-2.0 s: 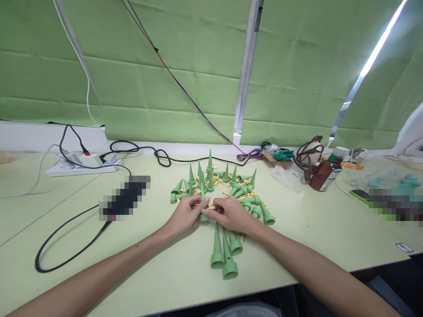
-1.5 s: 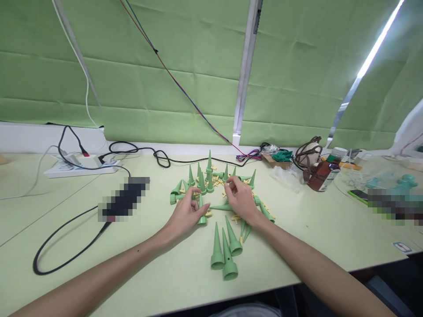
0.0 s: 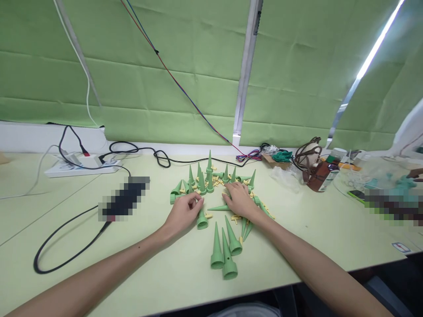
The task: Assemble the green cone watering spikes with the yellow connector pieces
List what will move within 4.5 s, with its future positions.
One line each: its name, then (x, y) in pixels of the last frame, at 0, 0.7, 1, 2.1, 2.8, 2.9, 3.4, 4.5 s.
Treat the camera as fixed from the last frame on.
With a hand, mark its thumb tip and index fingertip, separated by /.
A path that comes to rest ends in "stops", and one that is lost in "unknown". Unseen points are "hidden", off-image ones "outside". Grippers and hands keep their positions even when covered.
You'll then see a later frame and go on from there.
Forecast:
yellow connector piece: hidden hidden hidden hidden (223, 189) (223, 189) (220, 187) (207, 197)
right hand: (225, 194)/(223, 188) (224, 194)/(220, 193) (223, 195)/(219, 194) (229, 194)/(220, 192) (230, 193)/(221, 190) (230, 193)/(221, 190) (224, 190)/(214, 187) (212, 201)/(203, 200)

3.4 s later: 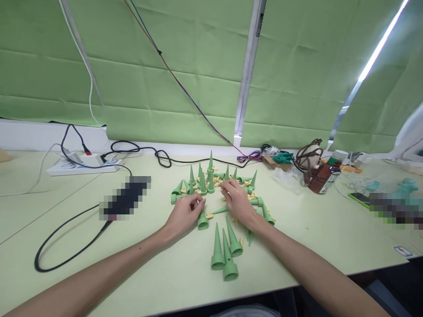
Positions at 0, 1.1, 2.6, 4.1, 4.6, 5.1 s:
green cone watering spike: (202, 217) (204, 218) (204, 218) (206, 220) (206, 214) (204, 209)
yellow connector piece: (221, 188) (208, 198) (210, 203) (213, 199) stops
left hand: (206, 200)/(203, 208) (206, 201)/(208, 207) (206, 201)/(206, 208) (211, 206)/(204, 218) (211, 204)/(209, 208) (208, 203)/(212, 205)
right hand: (225, 191)/(216, 187) (213, 202)/(204, 200) (211, 204)/(207, 203) (214, 200)/(211, 200) stops

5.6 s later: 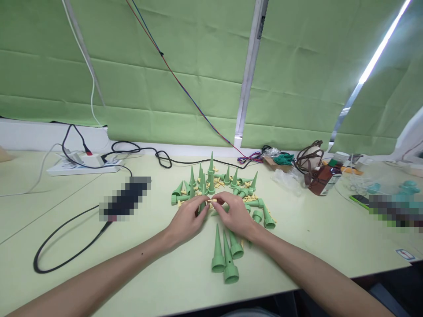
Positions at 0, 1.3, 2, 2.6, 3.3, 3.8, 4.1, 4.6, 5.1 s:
yellow connector piece: (212, 201) (216, 199) (213, 204) (211, 207) stops
right hand: (214, 202)/(210, 203) (216, 201)/(213, 202) (214, 205)/(210, 206) (212, 206)/(208, 210) (211, 209)/(208, 214) (211, 209)/(211, 218) (211, 209)/(216, 219) (210, 207)/(216, 220) (210, 206)/(218, 222)

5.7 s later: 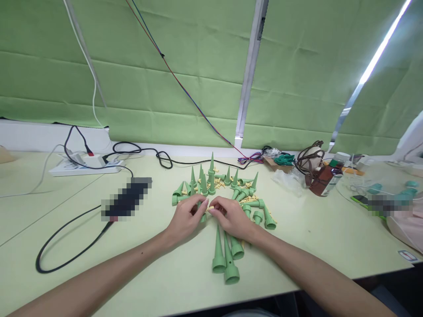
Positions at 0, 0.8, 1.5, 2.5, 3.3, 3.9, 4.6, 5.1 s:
right hand: (211, 209)/(211, 213) (210, 209)/(211, 215) (209, 210)/(215, 218) (209, 211)/(217, 219) (209, 212)/(217, 218) (210, 213)/(214, 216) (210, 214)/(212, 216) (209, 214)/(215, 219)

